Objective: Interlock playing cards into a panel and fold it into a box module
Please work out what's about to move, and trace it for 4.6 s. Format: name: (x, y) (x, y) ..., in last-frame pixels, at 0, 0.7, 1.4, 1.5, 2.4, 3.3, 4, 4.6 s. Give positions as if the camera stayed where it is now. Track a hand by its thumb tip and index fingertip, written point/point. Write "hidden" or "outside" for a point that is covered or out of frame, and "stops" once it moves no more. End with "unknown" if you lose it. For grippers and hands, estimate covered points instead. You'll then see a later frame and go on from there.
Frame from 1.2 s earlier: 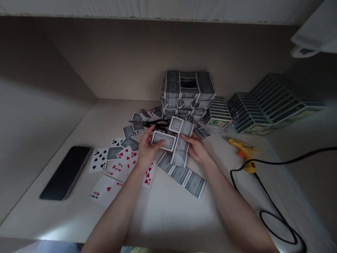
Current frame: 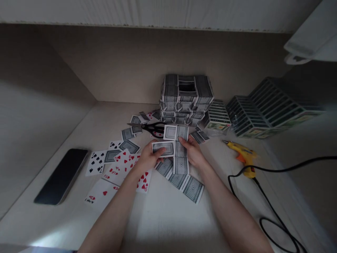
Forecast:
interlocked card strip with side tab: (181, 149) (180, 151) (181, 150) (181, 150) (176, 148) (176, 148) (176, 149) (174, 152)
left hand: (168, 148)/(162, 149) (167, 150)/(163, 151) (168, 146)/(166, 148) (168, 147)/(167, 148) (166, 144)/(164, 150) (165, 145)/(162, 148) (164, 145)/(162, 148) (159, 142)/(158, 136)
right hand: (179, 138)/(179, 134) (177, 140)/(176, 137) (178, 139)/(178, 136) (178, 139)/(178, 136) (173, 142)/(173, 138) (175, 143)/(174, 135) (173, 143)/(173, 139) (173, 143)/(174, 134)

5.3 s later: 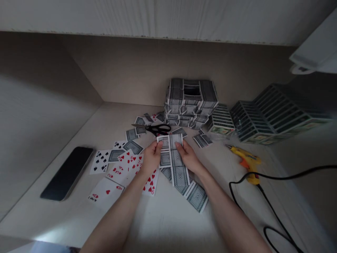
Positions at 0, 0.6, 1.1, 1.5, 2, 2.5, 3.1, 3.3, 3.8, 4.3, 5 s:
interlocked card strip with side tab: (177, 159) (178, 154) (175, 152) (176, 151) (176, 151) (184, 144) (186, 142) (183, 142) stops
gray-backed playing card: (165, 159) (166, 152) (163, 150) (163, 150) (164, 150) (176, 136) (176, 134) (173, 135) (172, 135) (174, 134) (170, 138)
nine of hearts playing card: (151, 183) (151, 183) (151, 183) (151, 183) (151, 183) (150, 178) (152, 172) (153, 170) (145, 147) (155, 142) (161, 157)
left hand: (162, 143)/(163, 149) (172, 151)/(170, 148) (169, 148)/(168, 145) (168, 146)/(168, 145) (168, 146)/(166, 147) (151, 187)/(156, 165) (153, 184)/(156, 150) (154, 182)/(155, 151) (145, 148)/(151, 145) (153, 153)/(159, 143) (162, 152)/(163, 149)
right hand: (176, 144)/(172, 139) (174, 148)/(177, 138) (173, 151)/(174, 140) (174, 150)/(174, 143) (174, 149)/(175, 142) (186, 138)/(186, 136) (185, 140)/(189, 136) (178, 147)/(183, 137) (179, 144)/(182, 138) (179, 144)/(183, 136) (177, 146)/(182, 134)

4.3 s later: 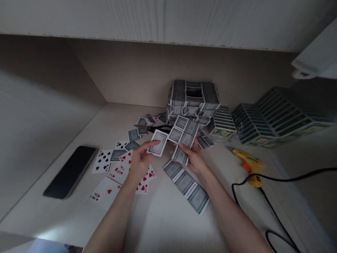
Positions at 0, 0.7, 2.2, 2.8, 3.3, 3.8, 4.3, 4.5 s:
gray-backed playing card: (176, 135) (172, 139) (172, 140) (170, 141) stops
nine of hearts playing card: (157, 143) (163, 157) (165, 156) stops
left hand: (155, 154)/(161, 144) (164, 152)/(165, 149) (172, 154)/(171, 152) (171, 153)/(166, 161) (169, 151)/(166, 156) (167, 149)/(167, 155) (174, 155)/(170, 160) (174, 155)/(171, 160)

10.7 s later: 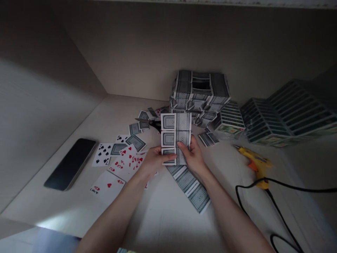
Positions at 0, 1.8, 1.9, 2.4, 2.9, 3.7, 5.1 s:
interlocked card strip with side tab: (183, 138) hidden (193, 150) (189, 150) (190, 149) (191, 148) (188, 149)
gray-backed playing card: (168, 139) hidden (184, 152) (175, 149) (176, 148) (178, 143) (175, 145)
nine of hearts playing card: (168, 156) hidden (187, 174) (174, 168) (175, 167) (173, 160) (172, 162)
strip of three folded cards: (188, 183) (163, 143) (160, 144) (159, 147) (160, 144) stops
left hand: (177, 157)/(177, 149) (172, 151)/(159, 139) (169, 147)/(157, 139) (161, 139)/(156, 134) (157, 133)/(159, 133) stops

